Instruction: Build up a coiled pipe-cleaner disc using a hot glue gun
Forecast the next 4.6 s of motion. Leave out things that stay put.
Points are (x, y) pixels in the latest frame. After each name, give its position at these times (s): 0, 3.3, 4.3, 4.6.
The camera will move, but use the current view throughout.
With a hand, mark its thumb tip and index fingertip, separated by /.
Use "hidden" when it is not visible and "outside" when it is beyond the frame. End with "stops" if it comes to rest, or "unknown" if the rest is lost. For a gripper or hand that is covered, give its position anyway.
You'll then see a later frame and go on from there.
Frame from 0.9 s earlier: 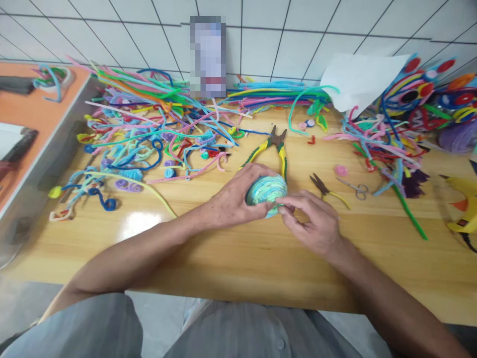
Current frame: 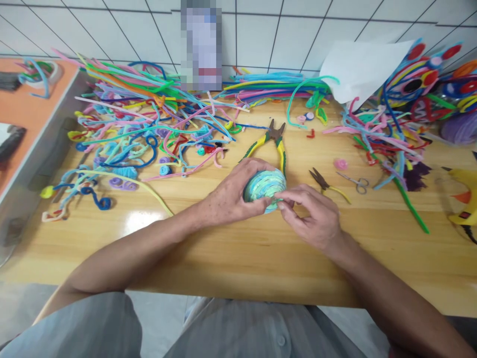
blue-green coiled pipe-cleaner disc: (266, 190) (273, 182) (261, 194) (260, 194)
left hand: (274, 201)/(278, 174) (300, 195)/(308, 183) (265, 193)/(275, 174) (265, 196)/(275, 176)

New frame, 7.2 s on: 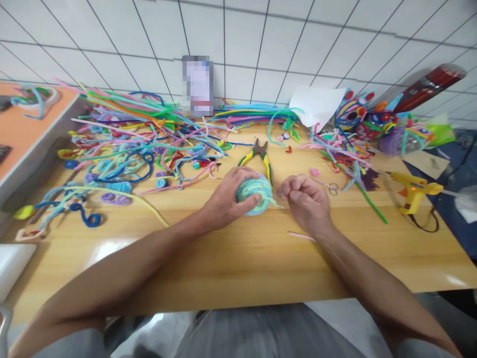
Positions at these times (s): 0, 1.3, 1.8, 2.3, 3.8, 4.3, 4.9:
right hand: (289, 193)/(295, 194) (270, 204)/(261, 199) (268, 206)/(256, 206) (265, 207)/(252, 210) (266, 200)/(264, 199) (266, 200)/(264, 200) (265, 206)/(263, 202)

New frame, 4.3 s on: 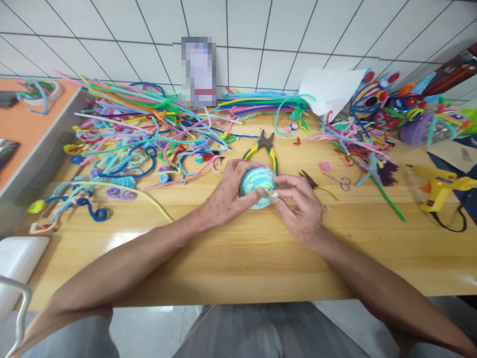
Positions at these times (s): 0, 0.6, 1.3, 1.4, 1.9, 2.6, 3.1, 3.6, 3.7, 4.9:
blue-green coiled pipe-cleaner disc: (258, 187) (256, 190) (260, 189) (259, 189) (258, 192) (259, 191) (260, 192) (256, 195) stops
left hand: (263, 190)/(264, 170) (260, 193)/(263, 171) (264, 190)/(260, 169) (264, 190)/(260, 171) (263, 193)/(262, 174) (264, 190)/(261, 173) (265, 191)/(264, 172) (261, 199)/(264, 175) (260, 199)/(264, 176) (264, 198)/(257, 180)

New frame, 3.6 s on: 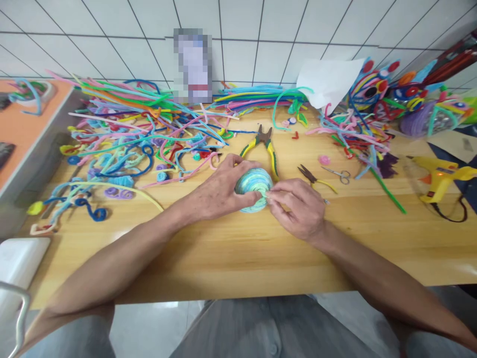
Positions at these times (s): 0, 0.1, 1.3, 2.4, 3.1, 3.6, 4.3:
left hand: (259, 194)/(262, 170) (259, 194)/(262, 171) (263, 193)/(255, 175) (261, 194)/(260, 179) stops

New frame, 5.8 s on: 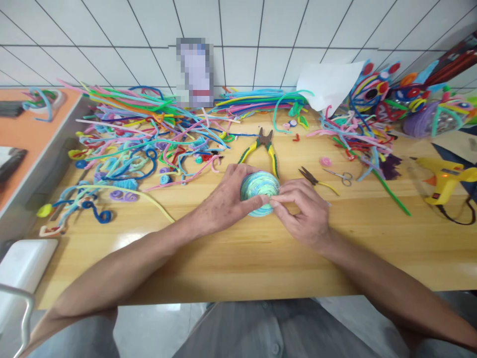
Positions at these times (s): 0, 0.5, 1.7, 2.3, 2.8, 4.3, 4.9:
left hand: (267, 198)/(261, 178) (269, 198)/(262, 177) (267, 203)/(267, 181) (268, 204)/(270, 180) (261, 199)/(269, 176) (266, 197)/(266, 195) (254, 199)/(257, 194)
right hand: (273, 200)/(271, 204) (273, 201)/(271, 202) (272, 199)/(274, 204) (274, 201)/(267, 202) (273, 199)/(265, 197) (273, 198)/(266, 193) (293, 179)/(292, 170)

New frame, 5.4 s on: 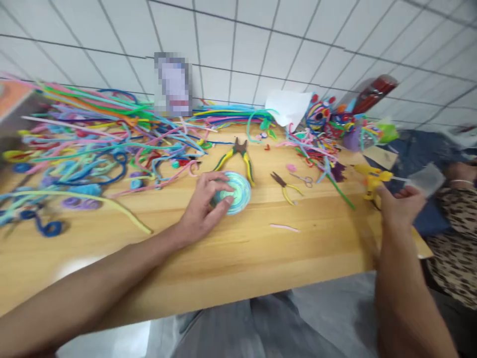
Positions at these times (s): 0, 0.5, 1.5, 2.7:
yellow hot glue gun: (375, 178) (351, 182) (281, 192) (282, 192)

